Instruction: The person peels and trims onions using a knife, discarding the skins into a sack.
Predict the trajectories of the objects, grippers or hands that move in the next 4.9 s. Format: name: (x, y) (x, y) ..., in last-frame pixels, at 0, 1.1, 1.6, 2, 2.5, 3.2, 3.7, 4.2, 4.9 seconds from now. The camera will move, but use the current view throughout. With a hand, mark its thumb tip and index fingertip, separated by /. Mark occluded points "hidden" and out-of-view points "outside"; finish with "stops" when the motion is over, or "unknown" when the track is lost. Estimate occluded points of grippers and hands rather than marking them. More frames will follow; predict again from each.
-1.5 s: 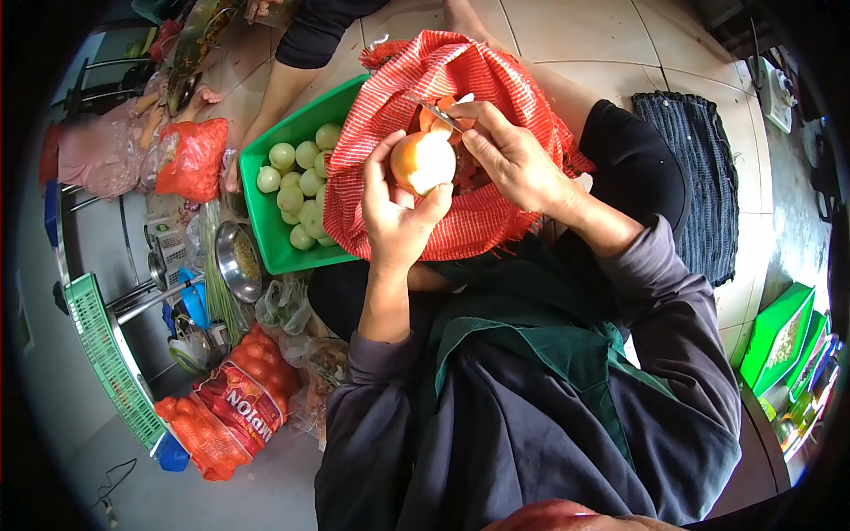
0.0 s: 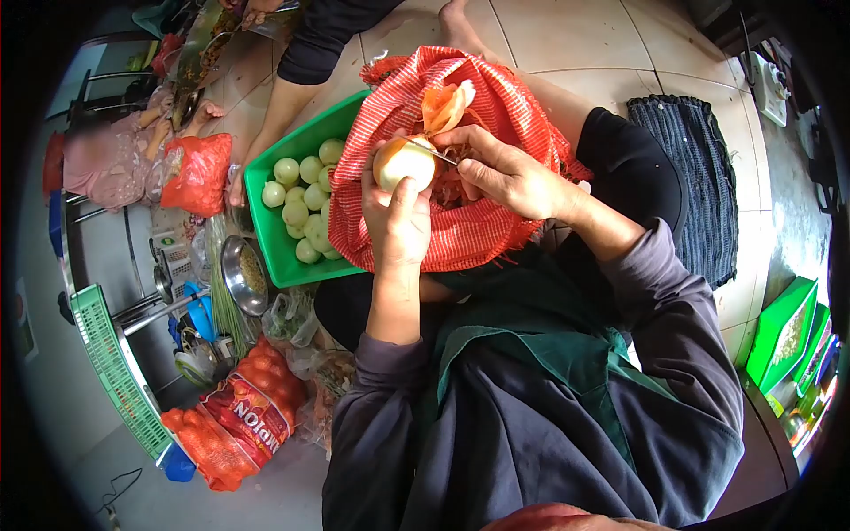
onion: (404, 165) (399, 177) (400, 180) (396, 188) (362, 197) (391, 190) (392, 183) (377, 204) (383, 194)
small paring knife: (441, 155) hidden hidden (517, 224) hidden hidden hidden hidden (422, 164)
left hand: (407, 178)/(384, 136) (424, 175)/(382, 147) (426, 176)/(391, 148) (432, 187)/(391, 159) (399, 189)/(346, 173) (375, 191)/(388, 158) (390, 188)/(384, 152) (374, 212)/(371, 166) (394, 206)/(375, 166)
right hand: (463, 160)/(438, 144) (462, 176)/(459, 192) (447, 168)/(428, 152) (436, 168)/(417, 129) (404, 190)/(378, 174) (424, 163)/(423, 177) (432, 161)/(430, 173) (450, 130)/(447, 133) (446, 175)/(445, 160)

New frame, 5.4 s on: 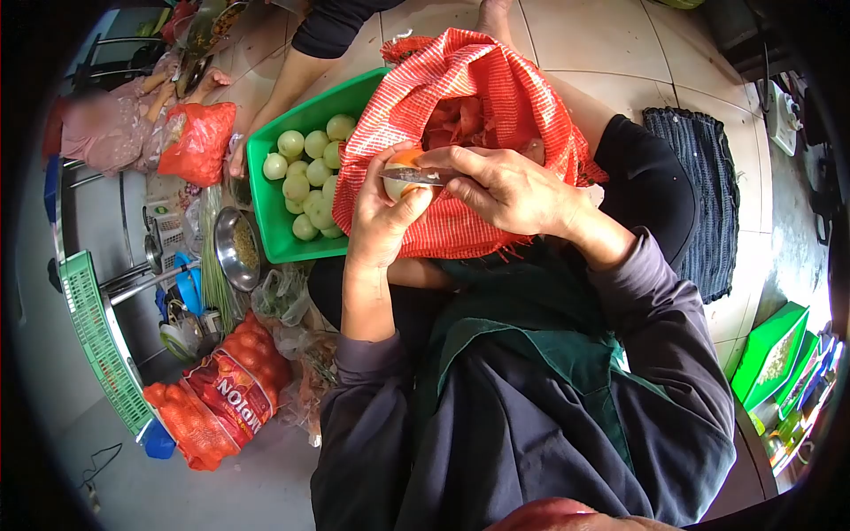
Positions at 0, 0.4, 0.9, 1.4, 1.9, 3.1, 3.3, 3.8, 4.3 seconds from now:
onion: (406, 175) (418, 179) (409, 173) (415, 176) (394, 174) (401, 168) (402, 156) (408, 156) (408, 163)
small paring knife: (428, 175) (437, 152) (429, 174) (431, 152) (459, 111) (453, 130) (448, 147) (430, 153) (430, 147)
left hand: (426, 190)/(408, 145) (433, 201)/(416, 144) (426, 199)/(400, 142) (434, 187)/(400, 139) (392, 193)/(387, 134) (397, 180)/(391, 133) (408, 172)/(381, 128) (430, 171)/(388, 132) (444, 166)/(386, 144)
right hand: (457, 188)/(427, 160) (457, 155)/(441, 137) (457, 179)/(434, 141) (454, 162)/(431, 142) (478, 125)/(463, 99) (473, 135)/(464, 107) (463, 151)/(448, 149) (455, 167)/(442, 138) (452, 162)/(435, 132)

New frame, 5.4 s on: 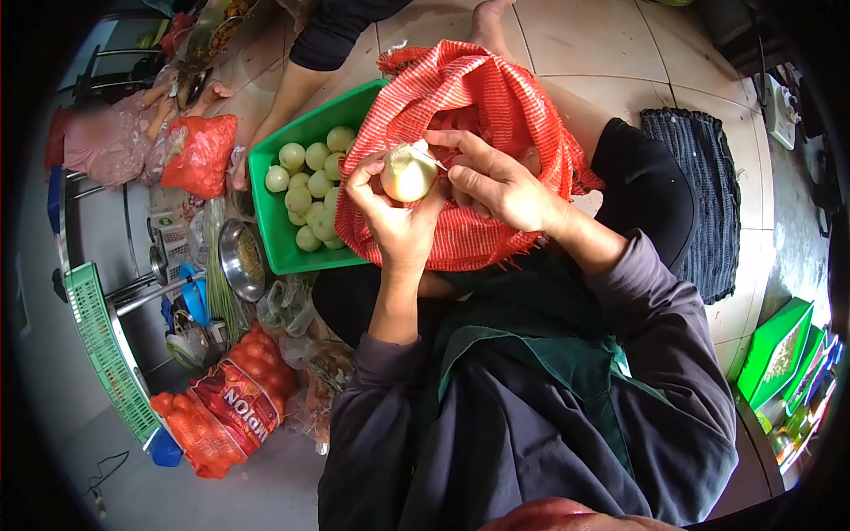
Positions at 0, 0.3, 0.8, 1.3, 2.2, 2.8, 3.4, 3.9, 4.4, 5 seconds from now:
onion: (408, 175) (409, 176) (390, 178) (389, 179) (376, 222) (389, 183) (387, 172) (383, 171) (391, 179) (346, 194)
small paring knife: (437, 163) (432, 156) (441, 134) (451, 126) (449, 135) (439, 140) (422, 181) (418, 192) (146, 451) (343, 281)
left hand: (446, 177)/(381, 162) (444, 180)/(384, 160) (386, 190)/(375, 154) (373, 187)/(382, 148) (327, 231)/(383, 172) (337, 179)/(386, 148) (342, 172)/(383, 146) (338, 176)/(379, 147) (351, 185)/(386, 149) (321, 196)/(347, 157)
right hand: (453, 170)/(429, 148) (449, 162)/(427, 143) (459, 148)/(442, 134) (468, 136)/(451, 120) (464, 150)/(450, 109) (461, 158)/(454, 135) (448, 193)/(427, 156) (445, 202)/(426, 171) (359, 479)/(249, 407) (335, 354)/(260, 298)

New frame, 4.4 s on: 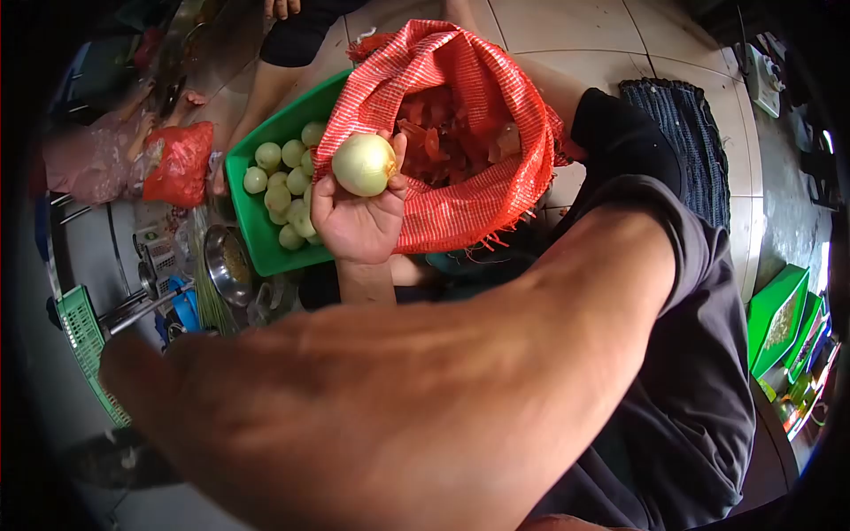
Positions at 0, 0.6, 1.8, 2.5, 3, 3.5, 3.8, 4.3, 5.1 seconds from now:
onion: (364, 165) (319, 184) (351, 157) (355, 157) (357, 158) (354, 160) (356, 159) (361, 158) (347, 165)
small paring knife: (120, 458) (302, 264) (380, 159) (381, 158) (394, 137) (379, 149) (388, 146) (380, 145) (413, 107)
left hand: (324, 175)/(356, 135) (294, 189)/(318, 147) (354, 179)/(329, 138) unknown
right hand: (338, 481)/(218, 407) (303, 346)/(223, 292) (410, 177)/(381, 124) (417, 170)/(381, 132) (419, 155)/(385, 121) (413, 169)/(380, 132) (420, 161)/(380, 135) (412, 161)/(382, 131) (428, 119)/(402, 94)

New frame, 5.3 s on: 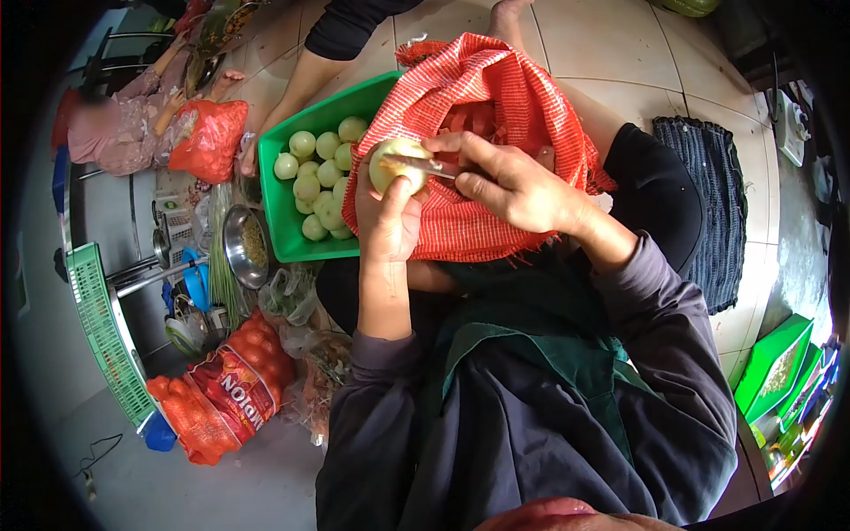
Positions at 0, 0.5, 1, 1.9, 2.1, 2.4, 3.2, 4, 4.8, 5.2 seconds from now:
onion: (400, 167) (407, 173) (403, 173) (401, 169) (408, 176) (403, 188) (406, 171) (405, 176) (416, 180) (392, 178)
small paring knife: (429, 166) (430, 165) (429, 171) (427, 154) (447, 128) (458, 116) (430, 170) (425, 169) (447, 142) (467, 117)
left hand: (398, 176)/(388, 141) (412, 180)/(398, 143) (409, 179)/(393, 145) (408, 163)/(398, 146) (405, 178)/(404, 149) (373, 204)/(409, 147) (409, 172)/(402, 145) (418, 177)/(398, 149) (435, 190)/(406, 146) (388, 195)/(369, 144)
right hand: (460, 179)/(435, 146) (460, 181)/(433, 149) (457, 187)/(429, 151) (461, 169)/(426, 141) (471, 150)/(446, 120) (483, 131)/(457, 100) (458, 184)/(429, 146) (460, 184)/(423, 148) (465, 154)/(439, 126) (485, 137)/(469, 115)

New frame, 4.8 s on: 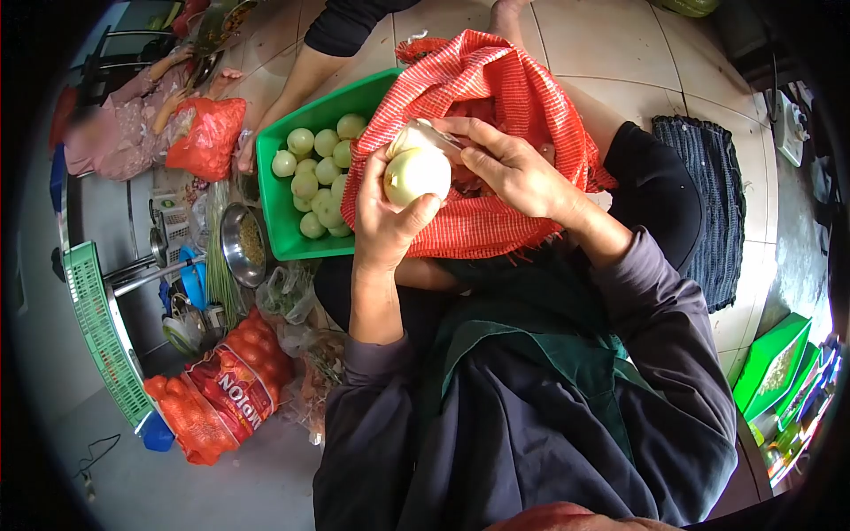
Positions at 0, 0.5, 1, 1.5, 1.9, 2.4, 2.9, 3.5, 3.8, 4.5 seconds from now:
onion: (417, 177) (393, 174) (407, 185) (426, 171) (414, 171) (413, 173) (389, 173) (399, 178) (397, 181) (394, 190)
small paring knife: (448, 138) (468, 114) (445, 166) (463, 138) (434, 197) (440, 138) (450, 130) (430, 150) (454, 126) (456, 129)
left hand: (436, 187)/(407, 142) (389, 191)/(370, 140) (441, 200)/(331, 136) (457, 197)/(385, 149) (440, 201)/(390, 146) (437, 201)/(365, 135) (400, 188)/(340, 137) (419, 189)/(337, 141) (431, 192)/(326, 143) (435, 206)/(310, 155)
right hand: (466, 151)/(440, 123) (486, 133)/(469, 112) (460, 184)/(436, 149) (454, 183)/(440, 136) (472, 203)/(426, 152) (465, 156)/(437, 125) (480, 152)/(453, 109) (454, 166)/(425, 139) (471, 147)/(444, 120) (469, 141)/(442, 120)

